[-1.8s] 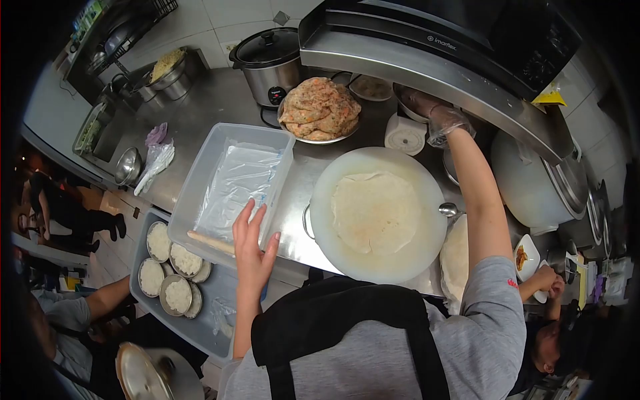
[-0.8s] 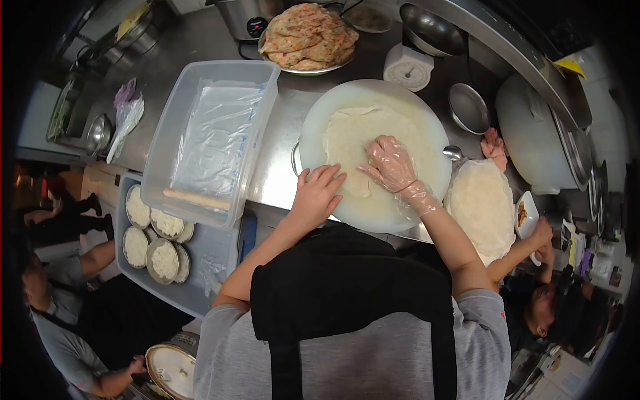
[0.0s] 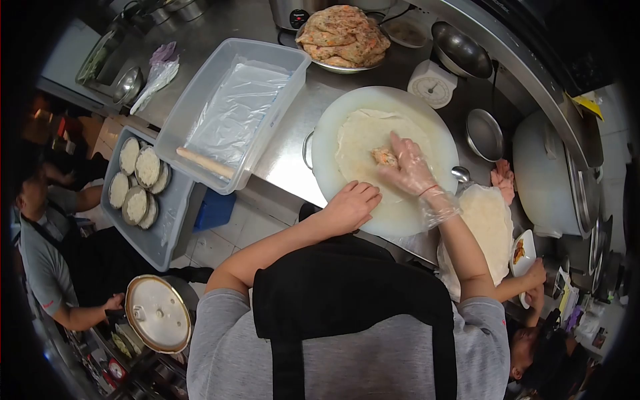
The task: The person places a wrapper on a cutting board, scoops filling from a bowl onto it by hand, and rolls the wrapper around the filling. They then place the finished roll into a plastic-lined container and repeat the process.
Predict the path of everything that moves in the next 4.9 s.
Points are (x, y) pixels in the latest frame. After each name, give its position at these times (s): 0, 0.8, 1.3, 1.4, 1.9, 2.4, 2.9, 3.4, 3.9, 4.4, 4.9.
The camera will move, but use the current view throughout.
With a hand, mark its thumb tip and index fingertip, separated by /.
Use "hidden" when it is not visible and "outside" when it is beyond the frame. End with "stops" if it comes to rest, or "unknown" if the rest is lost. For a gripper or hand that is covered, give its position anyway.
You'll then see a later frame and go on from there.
portion of meat filling: (384, 157) (371, 155) (370, 153) (368, 152) (363, 149) (357, 146) (353, 143) (352, 145) (346, 142) (350, 145) (351, 146)
left hand: (367, 217)/(380, 196) (362, 211)/(369, 188) (359, 211)/(367, 190) (359, 211)/(368, 190) (356, 211)/(366, 188) (345, 198)/(352, 174) (338, 188)/(342, 165) (339, 191)/(342, 168) (345, 161)/(342, 112) (352, 174)/(346, 114) (353, 174)/(343, 114)
right hand: (386, 163)/(392, 139) (383, 190)/(377, 157) (373, 163)/(382, 142) (370, 166)/(379, 147) (361, 160)/(369, 141) (356, 163)/(359, 135) (358, 163)/(355, 137) (352, 155)/(359, 144) (348, 153)/(351, 139) (352, 155)/(358, 146) (359, 156)/(361, 141)

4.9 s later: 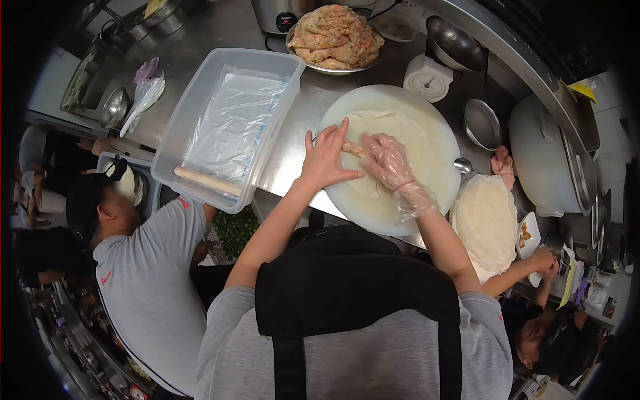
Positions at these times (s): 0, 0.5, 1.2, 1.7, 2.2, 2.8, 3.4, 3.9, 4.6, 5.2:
portion of meat filling: (354, 149) (357, 149) (359, 151) (366, 153) (363, 151) (369, 154) (362, 151) (371, 154) stops
right hand: (364, 159)/(364, 143) (363, 160)/(364, 148) (371, 164)/(372, 146) (380, 161)/(383, 143) (369, 159)/(376, 149) (382, 167)/(387, 148) (380, 162)/(382, 147) (390, 172)/(397, 153) (396, 165)/(394, 148) (396, 174)/(403, 156)

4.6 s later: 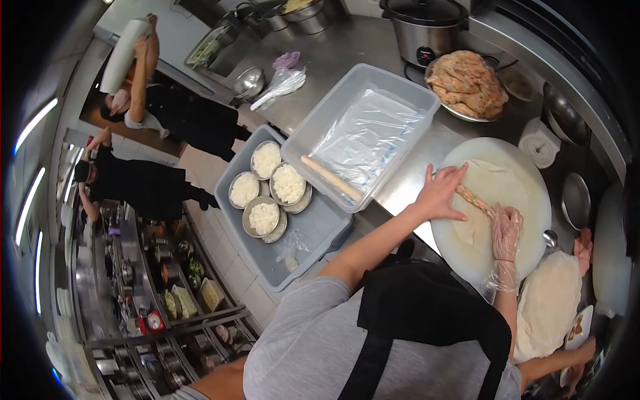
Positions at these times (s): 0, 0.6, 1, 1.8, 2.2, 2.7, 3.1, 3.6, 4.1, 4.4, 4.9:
right hand: (496, 219)/(498, 203) (493, 228)/(504, 214) (497, 226)/(502, 212) (500, 227)/(509, 215) (470, 210)/(478, 200) (457, 194)/(463, 189) (493, 204)/(498, 195) (505, 230)/(508, 218) (506, 238)/(511, 223) (503, 233)/(509, 220) (492, 221)/(496, 213)

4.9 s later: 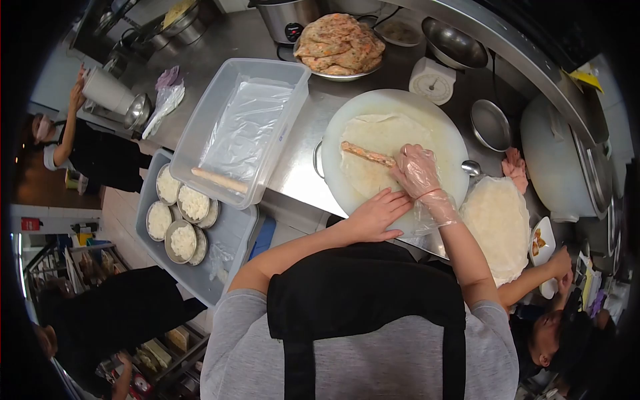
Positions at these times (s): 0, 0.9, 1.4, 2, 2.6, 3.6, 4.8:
thin round spring roll wrapper: (387, 158) (387, 158) (387, 158) (387, 158) (384, 156) (388, 150) (394, 139)
left hand: (401, 233)/(410, 203) (398, 238)/(412, 213) (398, 235)/(407, 213) (396, 235)/(408, 213) (351, 196)/(361, 180) (372, 168)/(370, 166) (386, 156)/(385, 143)
right hand: (397, 169)/(399, 160) (429, 154)/(430, 150) (412, 177)/(415, 159) (421, 182)/(425, 163) (409, 180)/(425, 154) (403, 190)/(416, 165) (414, 143)/(417, 136)

